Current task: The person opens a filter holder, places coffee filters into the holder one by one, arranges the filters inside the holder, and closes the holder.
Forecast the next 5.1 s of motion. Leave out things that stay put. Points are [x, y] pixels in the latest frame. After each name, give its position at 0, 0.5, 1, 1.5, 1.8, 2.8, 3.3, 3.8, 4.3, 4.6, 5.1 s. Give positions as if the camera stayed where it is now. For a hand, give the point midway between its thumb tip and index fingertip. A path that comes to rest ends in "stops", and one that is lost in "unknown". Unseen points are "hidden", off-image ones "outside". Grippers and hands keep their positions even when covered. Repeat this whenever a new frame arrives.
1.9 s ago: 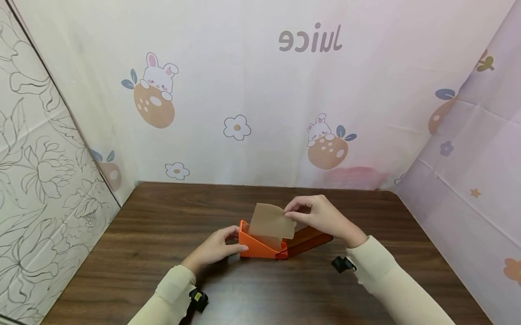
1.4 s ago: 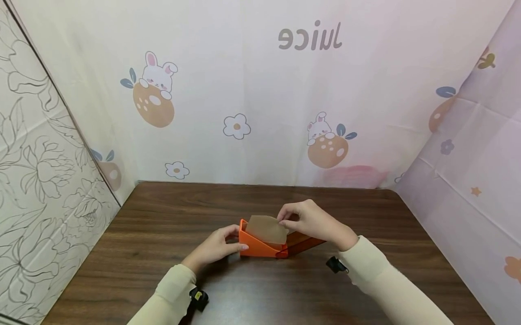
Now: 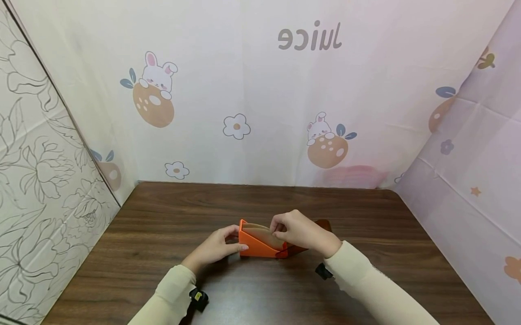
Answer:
right hand: [281, 237] [280, 238] [280, 237] [282, 235] [286, 232] [307, 225] [317, 230] [324, 233] [330, 236] stops

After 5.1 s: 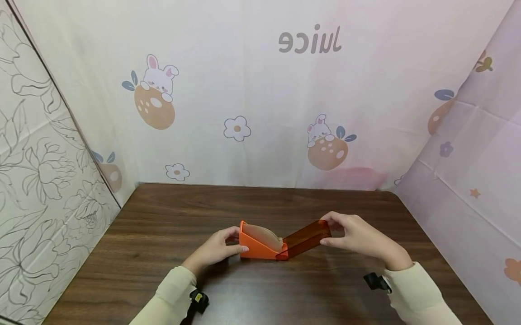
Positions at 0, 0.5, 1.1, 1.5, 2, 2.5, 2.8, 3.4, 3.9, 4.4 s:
right hand: [328, 237] [321, 234] [310, 230] [297, 229] [283, 228] [275, 229] [269, 230] [261, 231] [257, 232] [256, 232]

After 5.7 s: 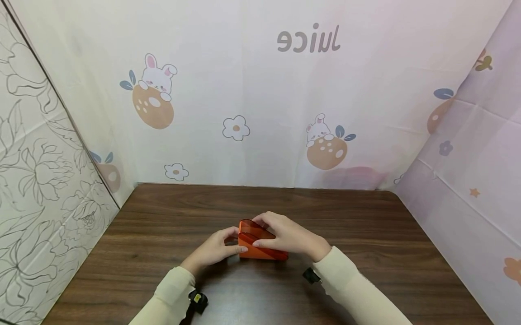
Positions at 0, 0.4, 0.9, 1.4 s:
right hand: [260, 235] [269, 238] [279, 241] [286, 243]

